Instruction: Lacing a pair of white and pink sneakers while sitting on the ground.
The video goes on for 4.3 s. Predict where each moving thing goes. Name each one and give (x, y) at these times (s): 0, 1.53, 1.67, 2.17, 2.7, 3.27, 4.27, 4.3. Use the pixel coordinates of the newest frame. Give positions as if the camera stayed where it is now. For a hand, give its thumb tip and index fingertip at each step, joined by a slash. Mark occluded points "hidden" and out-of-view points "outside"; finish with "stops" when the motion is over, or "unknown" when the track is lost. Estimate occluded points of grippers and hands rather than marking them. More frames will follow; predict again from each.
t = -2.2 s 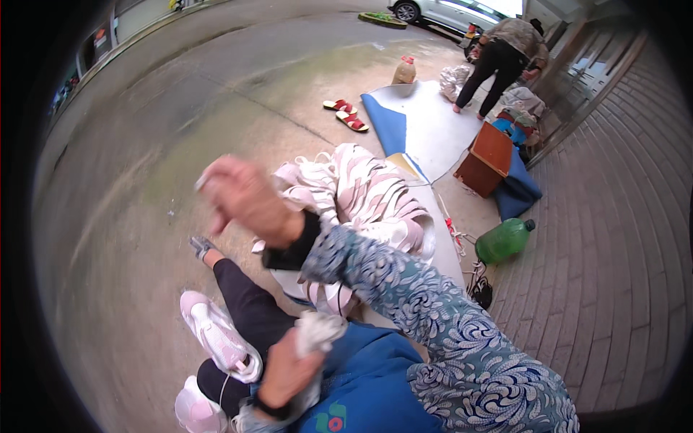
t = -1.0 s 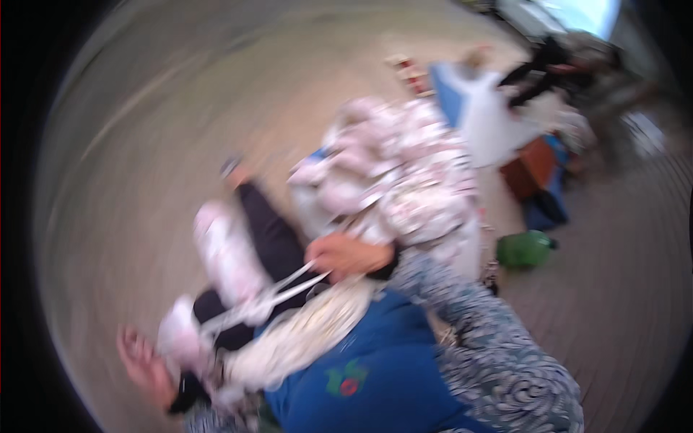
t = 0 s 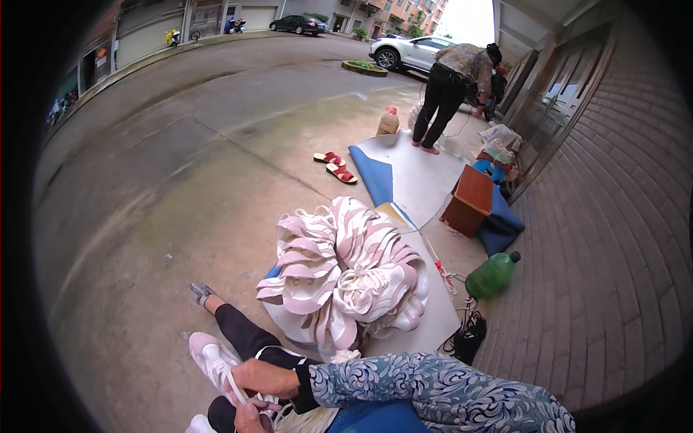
left hand: (248, 403)/(257, 399) (217, 376)/(210, 374) stops
right hand: (233, 389)/(242, 400) (232, 356)/(235, 357) (231, 357)/(233, 358) (228, 358)/(231, 358) (227, 359)/(229, 358) stops

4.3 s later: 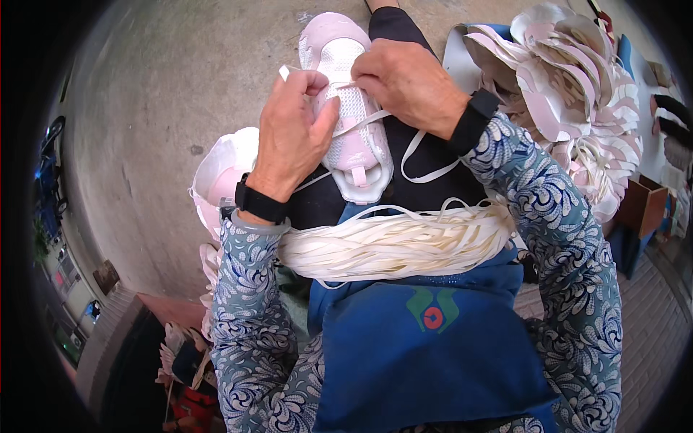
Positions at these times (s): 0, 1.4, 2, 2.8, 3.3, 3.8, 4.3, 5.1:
white shoelace: (363, 121) (321, 137) (270, 145) (294, 152) (298, 121) (321, 108) (243, 124) (200, 161)
white and pink sneaker: (346, 108) (341, 113) (314, 99) (314, 99) (314, 99) (314, 99) (314, 99) (342, 114)
left hand: (333, 95)/(326, 85) (294, 109)/(290, 112) (315, 190)/(291, 202) (272, 155)/(286, 143) (289, 129)/(304, 121) (318, 124)/(336, 126) (117, 199)/(131, 169) unknown
right hand: (363, 80)/(364, 77) (342, 101)/(332, 88) (316, 140)/(305, 151) (314, 140)/(324, 157) (326, 120)/(318, 114) (327, 113)/(324, 110) (374, 105)/(379, 101) (378, 125)/(389, 107)

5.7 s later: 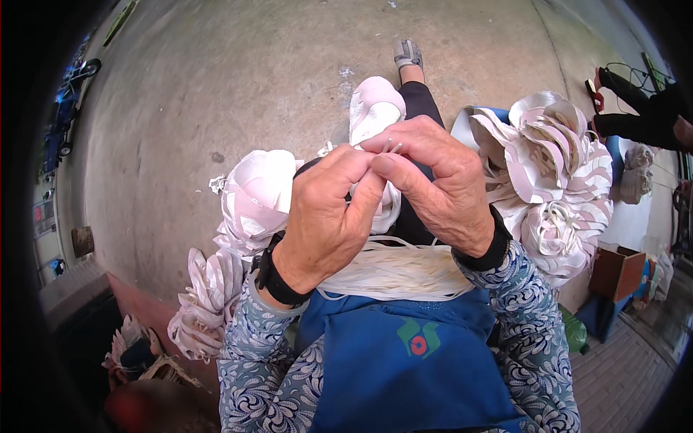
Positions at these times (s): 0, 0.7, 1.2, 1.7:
white shoelace: (388, 148) (391, 168) (402, 169) (392, 187)
left hand: (379, 171)/(385, 165) (381, 169)/(399, 166) (375, 167)/(385, 171) (82, 231)/(89, 234)
right hand: (378, 162)/(375, 143) (403, 146)/(378, 150) (431, 130)/(410, 132) unknown

